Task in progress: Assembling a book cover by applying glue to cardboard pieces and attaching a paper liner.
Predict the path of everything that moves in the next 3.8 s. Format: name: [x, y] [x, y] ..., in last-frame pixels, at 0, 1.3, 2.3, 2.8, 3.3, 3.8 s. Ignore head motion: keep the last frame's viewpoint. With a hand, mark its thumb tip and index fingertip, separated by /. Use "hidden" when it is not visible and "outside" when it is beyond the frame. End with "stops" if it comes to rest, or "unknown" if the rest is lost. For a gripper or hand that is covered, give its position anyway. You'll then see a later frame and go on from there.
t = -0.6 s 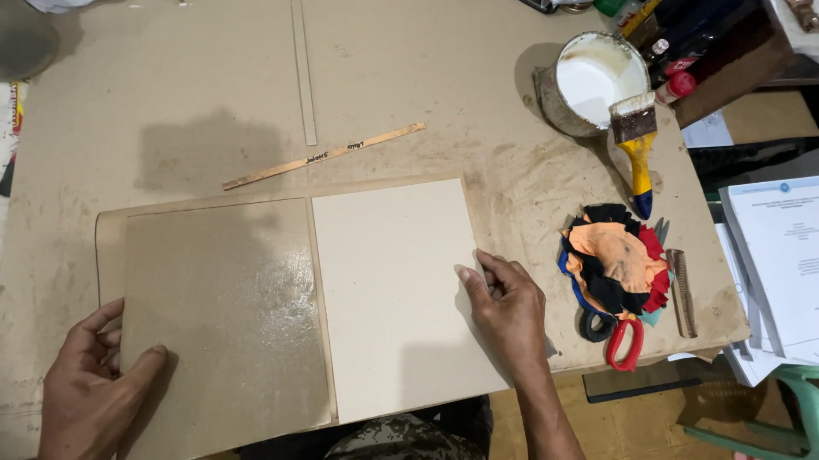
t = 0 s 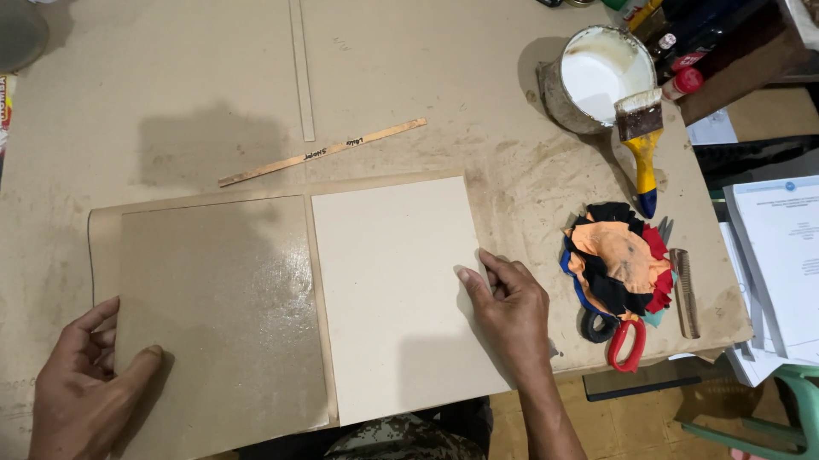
glue-coated brown cardboard panel: [221, 325] [216, 328] [221, 321] [249, 303] [269, 322] [243, 301]
off-white cardboard panel: [406, 296] [403, 296] [415, 273] [436, 257] [440, 289] [406, 275]
left hand: [155, 350]/[115, 305] [155, 352]/[114, 308] [153, 357]/[119, 303] [175, 328]/[150, 289] [196, 348]/[180, 299] [182, 334]/[145, 286]
right hand: [461, 277]/[478, 251] [464, 275]/[478, 254] [451, 275]/[479, 252] [472, 256]/[503, 237] [467, 288]/[511, 268] [451, 264]/[474, 241]

